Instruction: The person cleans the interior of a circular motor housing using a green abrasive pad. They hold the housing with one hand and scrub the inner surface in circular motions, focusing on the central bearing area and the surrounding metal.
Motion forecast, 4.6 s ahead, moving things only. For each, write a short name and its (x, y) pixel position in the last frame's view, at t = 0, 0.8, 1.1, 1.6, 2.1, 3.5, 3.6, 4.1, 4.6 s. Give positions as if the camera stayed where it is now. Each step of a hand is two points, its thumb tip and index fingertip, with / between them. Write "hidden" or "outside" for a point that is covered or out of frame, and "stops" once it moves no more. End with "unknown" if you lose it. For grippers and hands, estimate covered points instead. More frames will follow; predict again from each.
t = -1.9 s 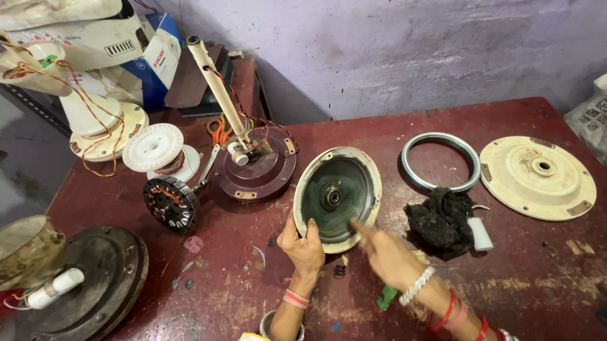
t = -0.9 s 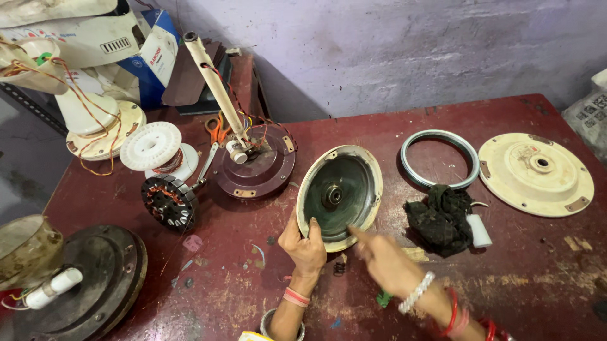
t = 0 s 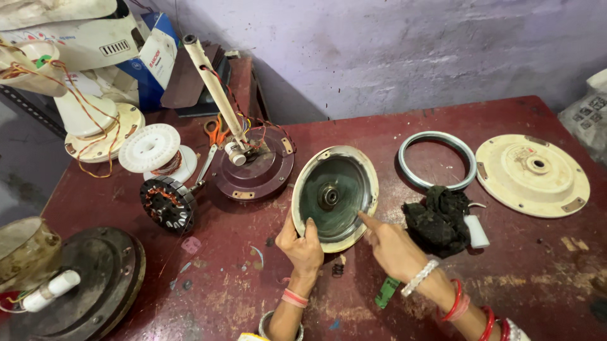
cream motor housing with green interior: (334, 199) (335, 198) (337, 193) (350, 187) (351, 189) (350, 183) (345, 186) (348, 191) (350, 191)
thin metal scraper blade: hidden hidden (363, 224) (367, 217) (372, 210) (370, 231) (371, 226) (366, 229) (374, 220)
left hand: (308, 218)/(299, 199) (308, 218)/(298, 199) (305, 199)/(305, 181) (315, 206)/(304, 195) (328, 199)/(320, 190) (320, 194)/(317, 203) (316, 198)/(314, 203) (318, 205)/(313, 191) (321, 208)/(314, 190)
right hand: (379, 246)/(363, 216) (377, 245)/(360, 218) (376, 237)/(362, 206) (349, 236)/(341, 216) (381, 220)/(371, 201) (367, 237)/(362, 217) (378, 239)/(374, 221) (376, 242)/(362, 217) (395, 240)/(381, 214)

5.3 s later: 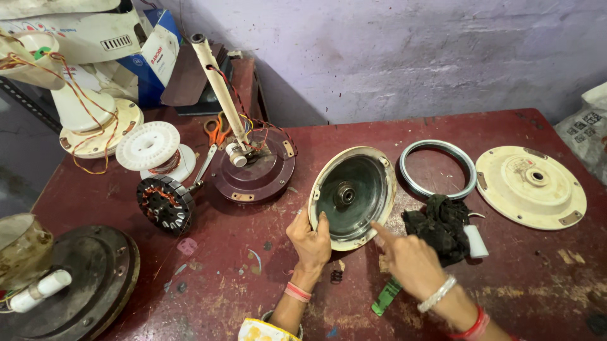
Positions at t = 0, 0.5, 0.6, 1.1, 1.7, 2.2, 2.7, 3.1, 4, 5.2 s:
thin metal scraper blade: (375, 227) (368, 230) (366, 231) (357, 234) hidden hidden hidden hidden (359, 233) hidden
left hand: (322, 213)/(316, 196) (323, 213)/(317, 197) (323, 214)/(317, 197) (317, 212)/(316, 204) (316, 213)/(315, 202) (316, 214)/(314, 204) (314, 214)/(312, 200) (315, 214)/(314, 200) (309, 196)/(296, 183) (324, 210)/(318, 195)
right hand: (396, 247)/(378, 214) (398, 237)/(380, 212) (406, 241)/(387, 211) (368, 238)/(354, 215) (374, 242)/(357, 220) (360, 241)/(345, 217) (369, 229)/(357, 207) (370, 234)/(356, 216) (374, 245)/(361, 224) (369, 246)/(358, 224)

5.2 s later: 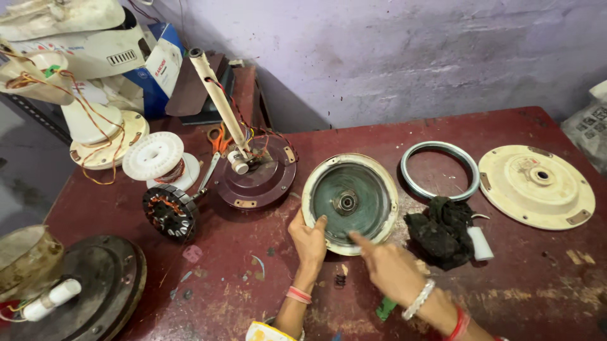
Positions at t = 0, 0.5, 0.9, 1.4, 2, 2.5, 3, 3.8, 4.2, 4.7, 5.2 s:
cream motor housing with green interior: (350, 204) (347, 205) (346, 205) (344, 205) (340, 203) (342, 204) (344, 208) (353, 221) (354, 221) (356, 217) (353, 215)
thin metal scraper blade: hidden hidden (364, 218) (357, 221) (355, 205) (360, 212) (358, 206) hidden hidden (392, 216) (386, 218)
left hand: (324, 215)/(319, 200) (321, 220)/(317, 206) (322, 220)/(317, 205) (320, 222)/(316, 208) (319, 222)/(313, 207) (319, 222)/(313, 206) (320, 224)/(318, 210) (323, 228)/(324, 206) (324, 228)/(325, 209) (320, 196)/(303, 174) (321, 215)/(302, 201)
right hand: (371, 251)/(359, 229) (392, 238)/(367, 213) (379, 237)/(367, 209) (363, 231)/(362, 210) (368, 225)/(361, 202) (373, 227)/(362, 206) (375, 222)/(363, 204) (382, 237)/(367, 215) (389, 234)/(374, 217) (395, 227)/(394, 209) (398, 225)/(388, 214)

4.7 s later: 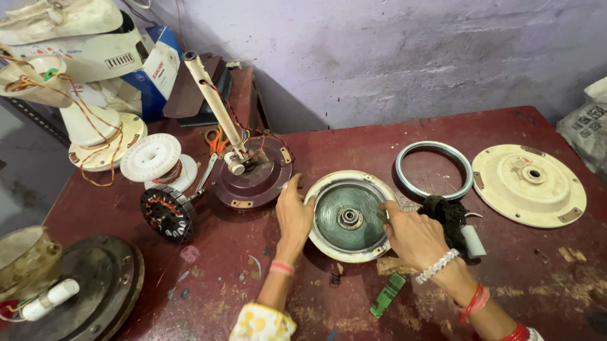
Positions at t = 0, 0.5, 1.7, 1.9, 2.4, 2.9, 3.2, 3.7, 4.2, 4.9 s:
thin metal scraper blade: (386, 214) (381, 216) hidden hidden (380, 208) (379, 204) (379, 204) (378, 203) hidden hidden
left hand: (316, 195)/(299, 173) (317, 214)/(299, 200) (320, 230)/(310, 198) (320, 230)/(308, 198) (318, 231)/(308, 200) (319, 231)/(310, 198) (318, 230)/(308, 199) (319, 231)/(310, 199) (320, 231)/(309, 197) (315, 229)/(301, 198)
right hand: (389, 225)/(388, 207) (392, 223)/(383, 212) (381, 221)/(374, 206) (385, 223)/(381, 212) (385, 221)/(378, 209) (381, 217)/(376, 205) (382, 220)/(375, 208) (381, 216)/(374, 204) (379, 220)/(369, 205) (380, 226)/(371, 213)

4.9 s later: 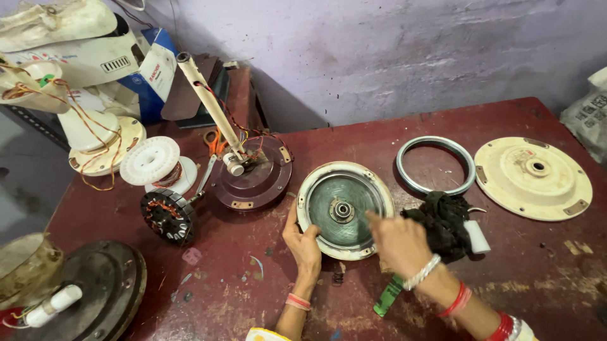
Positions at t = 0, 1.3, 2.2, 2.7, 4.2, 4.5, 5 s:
right hand: (380, 223)/(370, 211) (375, 221)/(385, 233) (382, 234)/(368, 216) (386, 229)/(382, 217) (377, 237)/(366, 221) (380, 240)/(368, 224) (381, 239)/(371, 222)

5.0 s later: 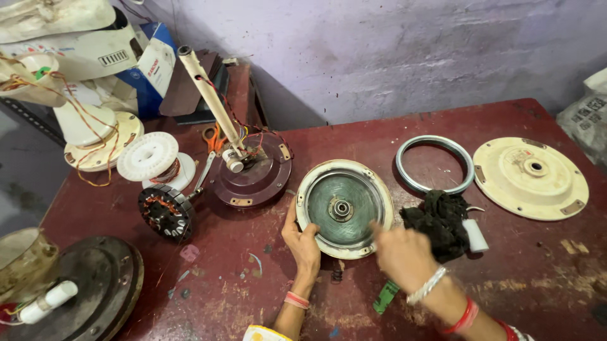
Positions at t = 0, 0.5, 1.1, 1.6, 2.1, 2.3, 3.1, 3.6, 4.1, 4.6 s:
thin metal scraper blade: (365, 230) (373, 222) (374, 223) (373, 230) (370, 238) (364, 244) (368, 246) (383, 229) (377, 233) (358, 234)
left hand: (314, 226)/(298, 195) (313, 226)/(298, 195) (313, 226)/(299, 195) (313, 226)/(299, 194) (315, 225)/(300, 194) (314, 225)/(299, 194) (314, 229)/(300, 195) (313, 229)/(298, 195) (314, 224)/(297, 193) (312, 210)/(283, 194)
right hand: (381, 237)/(371, 219) (373, 235)/(369, 224) (376, 231)/(370, 221) (390, 244)/(381, 236) (387, 249)/(376, 238) (365, 243)/(355, 232) (377, 246)/(365, 236) (389, 239)/(380, 231) (389, 240)/(379, 226) (371, 247)/(364, 237)

